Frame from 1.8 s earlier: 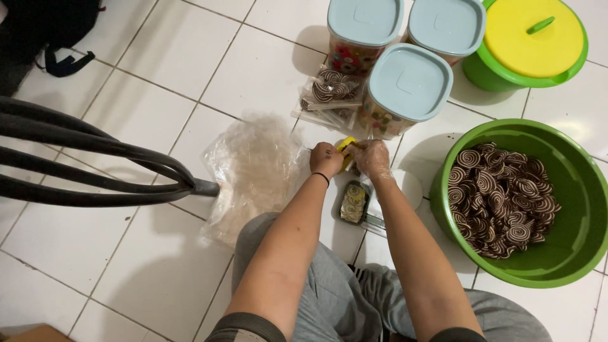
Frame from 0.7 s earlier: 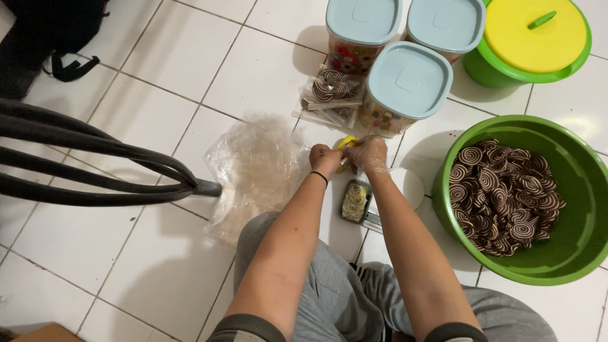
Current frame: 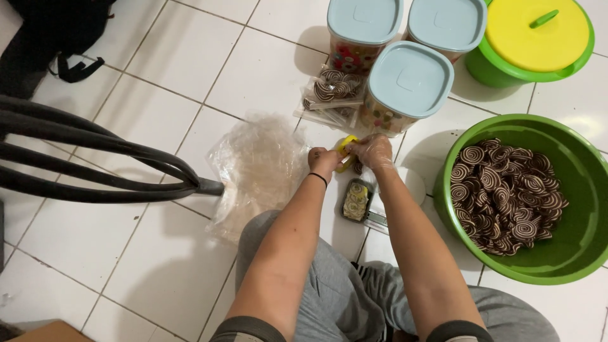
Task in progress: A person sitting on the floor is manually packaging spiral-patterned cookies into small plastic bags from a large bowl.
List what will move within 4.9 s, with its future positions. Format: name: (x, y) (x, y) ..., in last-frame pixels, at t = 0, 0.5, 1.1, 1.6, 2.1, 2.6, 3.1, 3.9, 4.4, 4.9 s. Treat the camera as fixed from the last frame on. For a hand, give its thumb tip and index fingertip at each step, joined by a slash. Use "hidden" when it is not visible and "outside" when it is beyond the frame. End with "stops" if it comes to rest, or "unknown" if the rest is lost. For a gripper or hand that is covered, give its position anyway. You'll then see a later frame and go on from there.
small labeled bag of spiral cookies: hidden (357, 166) (359, 167) (373, 159) (418, 217) (424, 217) (431, 203) (426, 206) (423, 209) (422, 223)
left hand: (338, 157)/(337, 158) (326, 163)/(323, 167) (331, 164)/(327, 164) (335, 143)/(335, 145) (409, 195)/(412, 150) (412, 193)/(421, 169) (426, 197)/(426, 183) (423, 192)/(399, 158) (426, 192)/(404, 157) (419, 201)/(421, 200)
right hand: (346, 150)/(358, 146) (346, 151)/(358, 147) (347, 152)/(359, 146) (379, 146)/(378, 143) (428, 217)/(430, 210) (446, 218)/(446, 213) (440, 202)/(440, 193) (438, 204)/(436, 194) (446, 208)/(444, 198) (444, 213)/(445, 206)

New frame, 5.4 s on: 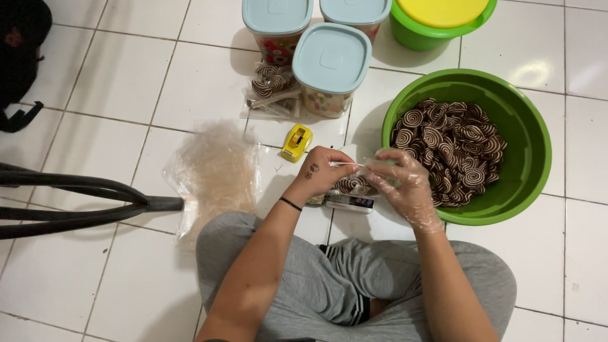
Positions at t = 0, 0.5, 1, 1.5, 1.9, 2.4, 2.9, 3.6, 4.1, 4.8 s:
small labeled bag of spiral cookies: (353, 181) (354, 190) (350, 192) (352, 198) (351, 199) (329, 194) (257, 86) (278, 87) stops
left hand: (354, 169)/(354, 168) (355, 180)/(358, 180) (350, 180)/(354, 181) (338, 176)/(341, 179) (352, 179)/(352, 165) (325, 173)/(323, 178) (222, 106)/(218, 96) (227, 108)/(230, 102) (213, 183)/(204, 169) (206, 186)/(184, 180)
right hand: (367, 177)/(367, 168) (362, 188)/(364, 187) (360, 195)/(362, 188) (365, 188)/(362, 192) (363, 194)/(360, 194) (332, 186)/(332, 181) (253, 86)/(254, 85) (277, 111)/(284, 108) (233, 194)/(224, 170) (226, 168)/(217, 159)

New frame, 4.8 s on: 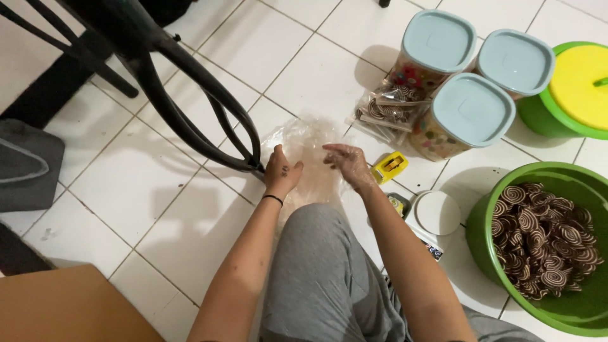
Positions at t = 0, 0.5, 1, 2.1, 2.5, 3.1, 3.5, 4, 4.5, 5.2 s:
clear plastic bag: (312, 160) (346, 164) (457, 220) (471, 215) (475, 205) (478, 216) (481, 230) (459, 229) (461, 248) (483, 256)
left hand: (299, 163)/(280, 148) (338, 138)/(337, 137) (441, 202)/(441, 200) (477, 230)/(459, 237) (469, 228)/(468, 229) (476, 240)/(467, 245) (490, 262)/(473, 267) (458, 195)/(452, 187) (457, 202)/(459, 214) (465, 211)/(467, 219)
right hand: (330, 157)/(325, 145) (364, 165)/(367, 155) (472, 239)/(477, 234) (479, 228)/(476, 220) (472, 246)/(480, 231) (472, 230)/(472, 217) (481, 227)/(482, 217) (460, 243)/(471, 217) (488, 242)/(444, 226) (519, 241)/(463, 222)

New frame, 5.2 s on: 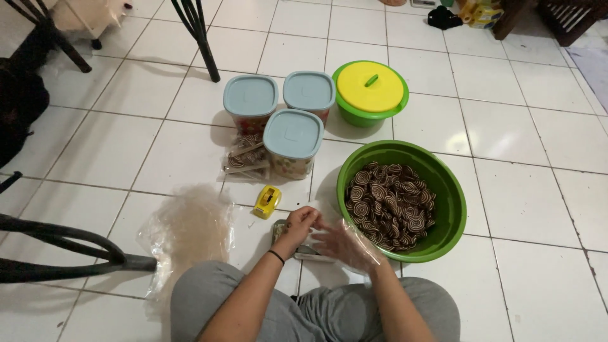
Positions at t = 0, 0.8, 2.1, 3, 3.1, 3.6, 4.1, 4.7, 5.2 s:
clear plastic bag: (340, 239) (335, 226) (293, 209) (310, 218) (310, 218) (307, 217) (318, 220) (314, 222) (316, 210)
handful of spiral cookies: hidden hidden hidden hidden hidden hidden (373, 199) (302, 218) (307, 218)
left hand: (316, 212)/(321, 218) (299, 201)/(308, 207) (298, 211)/(301, 213) (297, 212)/(302, 215) (296, 212)/(302, 214) (297, 210)/(303, 214) (295, 210)/(301, 214) (308, 213)/(311, 217) (299, 197)/(307, 213)
right hand: (345, 216)/(317, 222) (334, 245)/(332, 214) (352, 221)/(378, 186) (360, 228)/(367, 214) (359, 228)/(367, 215) (355, 228)/(362, 211) (365, 213)/(368, 192) (324, 224)/(308, 214) (332, 194)/(326, 175)

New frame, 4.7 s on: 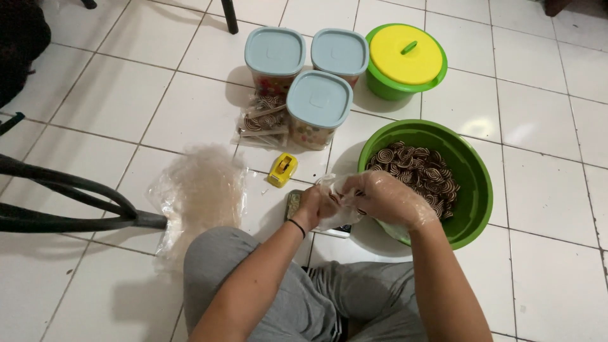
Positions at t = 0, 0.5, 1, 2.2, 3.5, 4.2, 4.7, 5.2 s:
clear plastic bag: (340, 199) (340, 187) (344, 189) (348, 190) (372, 187) (357, 186) (362, 184) (363, 184)
handful of spiral cookies: (335, 196) (330, 194) (328, 195) (332, 193) (355, 196) (341, 202) (349, 199) (347, 200)
spiral cookie: hidden hidden hidden (370, 182) (379, 199) (361, 202) (370, 197) (367, 201)
left hand: (330, 189)/(333, 193) (323, 171)/(330, 189) (320, 169)/(331, 189) (323, 167)/(330, 185) (351, 188)/(343, 173) (342, 178)/(342, 177) (354, 205)/(350, 190) (345, 184)/(346, 185)
right hand: (359, 205)/(342, 193) (372, 174)/(367, 152) (369, 203)/(378, 181) (377, 184)/(374, 179) (379, 188)/(384, 183) (365, 196)/(370, 187) (373, 186)/(377, 183) (373, 192)/(377, 188)

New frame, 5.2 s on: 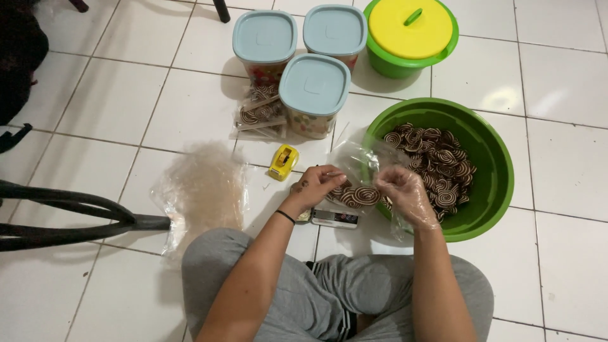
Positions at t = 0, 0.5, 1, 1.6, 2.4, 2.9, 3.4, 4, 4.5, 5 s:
clear plastic bag: (361, 177) (338, 159) (352, 168) (346, 179) (354, 179) (366, 172) (360, 178) (362, 179) (362, 177) (354, 175)
handful of spiral cookies: (345, 195) (330, 178) (340, 186) (335, 195) (337, 198) (351, 191) (346, 196) (346, 197) (350, 194) (337, 192)
spiral cookie: (367, 195) (350, 170) (362, 180) (358, 192) (361, 198) (376, 193) (370, 195) (371, 199) (373, 197) (361, 198)
left hand: (343, 177)/(344, 178) (328, 161)/(324, 161) (336, 170)/(334, 171) (324, 160)/(328, 169) (334, 165)/(338, 165) (337, 171)/(342, 178) (331, 164)/(324, 182) (336, 169)/(333, 182) (333, 174)/(336, 176) (326, 165)/(329, 166)
right hand: (372, 184)/(375, 180) (359, 195)/(370, 180) (375, 181)/(384, 162) (362, 173)/(365, 172) (381, 166)/(384, 167) (405, 163)/(404, 169) (368, 172)/(372, 171) (393, 160)/(384, 168) (387, 161)/(386, 172) (388, 167)/(383, 168)

